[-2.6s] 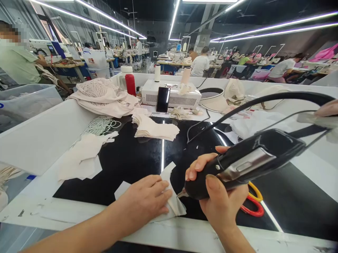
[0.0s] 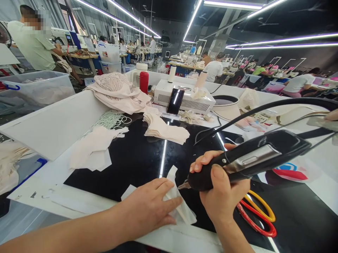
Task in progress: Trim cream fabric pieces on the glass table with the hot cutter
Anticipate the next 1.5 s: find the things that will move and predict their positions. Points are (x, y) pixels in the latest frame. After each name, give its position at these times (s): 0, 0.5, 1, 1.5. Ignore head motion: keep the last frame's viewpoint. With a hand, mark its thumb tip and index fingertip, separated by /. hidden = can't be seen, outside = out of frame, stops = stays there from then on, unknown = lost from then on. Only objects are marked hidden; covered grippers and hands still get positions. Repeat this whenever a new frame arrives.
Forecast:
black handheld hot cutter: (247, 159) (246, 159) (247, 155) (236, 149)
cream fabric piece: (172, 200) (161, 209) stops
left hand: (176, 222)/(180, 197) (170, 197)/(170, 189) (165, 197)/(168, 189) (166, 197)/(169, 189)
right hand: (210, 160)/(225, 148) (208, 161)/(224, 148) (210, 157)/(226, 145) (203, 150)/(220, 141)

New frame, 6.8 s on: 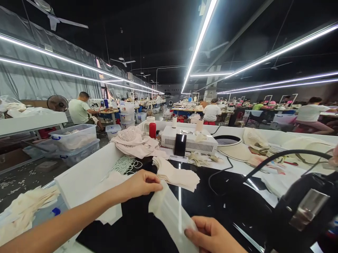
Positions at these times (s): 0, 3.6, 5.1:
black handheld hot cutter: (304, 214) (304, 214) (261, 223)
cream fabric piece: (172, 214) outside (160, 249)
left hand: (167, 188)/(161, 190) (175, 252)/outside outside
right hand: (181, 216)/(186, 230) outside/(169, 250) (269, 230)/(287, 200)

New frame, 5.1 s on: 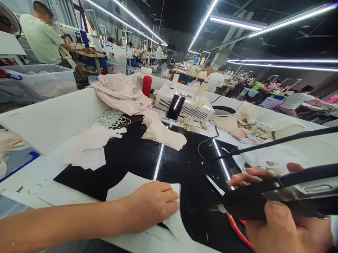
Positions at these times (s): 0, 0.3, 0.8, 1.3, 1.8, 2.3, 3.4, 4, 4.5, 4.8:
black handheld hot cutter: (293, 197) (273, 174) (245, 155) (241, 155) (242, 154) (241, 153) (241, 157) stops
cream fabric piece: (140, 188) (140, 189) (137, 190) (136, 190) (137, 190) (136, 190) (133, 190) stops
left hand: (167, 204)/(169, 211) (176, 205)/(171, 206) (177, 210)/(174, 206) (177, 210)/(175, 207) (176, 209)/(174, 206) (177, 208)/(173, 207) (176, 210)/(177, 205) (175, 208)/(176, 203) stops
right hand: (257, 189)/(285, 166) (229, 168)/(263, 149) (218, 157)/(228, 143) (221, 159)/(225, 143) (220, 158)/(224, 143) (222, 158)/(223, 142) (218, 164)/(221, 147) (219, 162)/(222, 146) (213, 161)/(219, 148) (213, 162)/(218, 147)

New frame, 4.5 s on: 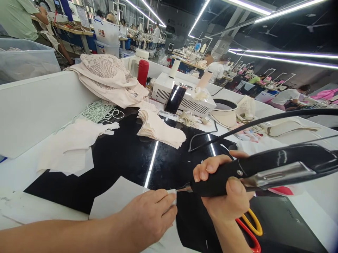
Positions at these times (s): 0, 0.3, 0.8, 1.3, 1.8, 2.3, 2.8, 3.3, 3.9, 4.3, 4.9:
black handheld hot cutter: (264, 171) (265, 169) (261, 169) (319, 202) (336, 223) (317, 214) (305, 208) (294, 204) (313, 213) (309, 212) (297, 208)
cream fabric piece: (126, 195) (126, 195) (125, 194) (125, 184) (135, 186) (134, 185) (137, 189) (133, 185) (131, 185) (133, 187) (133, 186)
left hand: (175, 213)/(175, 208) (173, 213)/(175, 209) (172, 212)/(174, 207) (162, 185)/(165, 180) (180, 219)/(180, 221) (183, 215)/(180, 218) (185, 211)/(179, 217) (177, 207)/(176, 213) (175, 207)/(175, 214) (179, 210)/(181, 215) (179, 209)/(180, 213)
right hand: (229, 176)/(233, 156) (229, 177)/(232, 154) (224, 177)/(229, 154) (271, 205)/(265, 173) (277, 227)/(272, 189) (266, 222)/(261, 184) (268, 222)/(259, 191) (248, 209)/(255, 192) (277, 220)/(263, 193) (272, 223)/(260, 195) (249, 205)/(260, 191)

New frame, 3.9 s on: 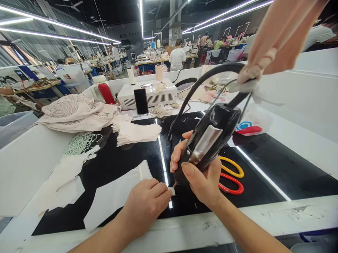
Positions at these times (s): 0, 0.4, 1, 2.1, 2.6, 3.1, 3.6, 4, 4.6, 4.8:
black handheld hot cutter: (206, 143) (206, 144) (206, 144) (212, 151) (186, 143) (193, 146) (189, 153) (194, 151) (204, 146) (206, 135)
cream fabric piece: (120, 191) (122, 191) (122, 191) (120, 188) (123, 190) (123, 191) (122, 191) (123, 191) (123, 188) (144, 181)
left hand: (166, 192)/(169, 197) (169, 192)/(173, 196) (168, 192)/(172, 195) (157, 191)/(160, 194) (158, 190)/(157, 197) (157, 189)/(157, 197) (159, 192)/(159, 196) (159, 191)/(158, 196) (153, 189)/(156, 189) (143, 187)/(149, 188)
right hand: (181, 160)/(186, 146) (180, 163)/(186, 148) (178, 159)/(188, 145) (184, 169)/(189, 146) (164, 160)/(171, 140) (172, 161)/(180, 141) (167, 171)/(175, 145) (169, 168)/(176, 144) (178, 161)/(184, 141) (183, 147)/(190, 132)

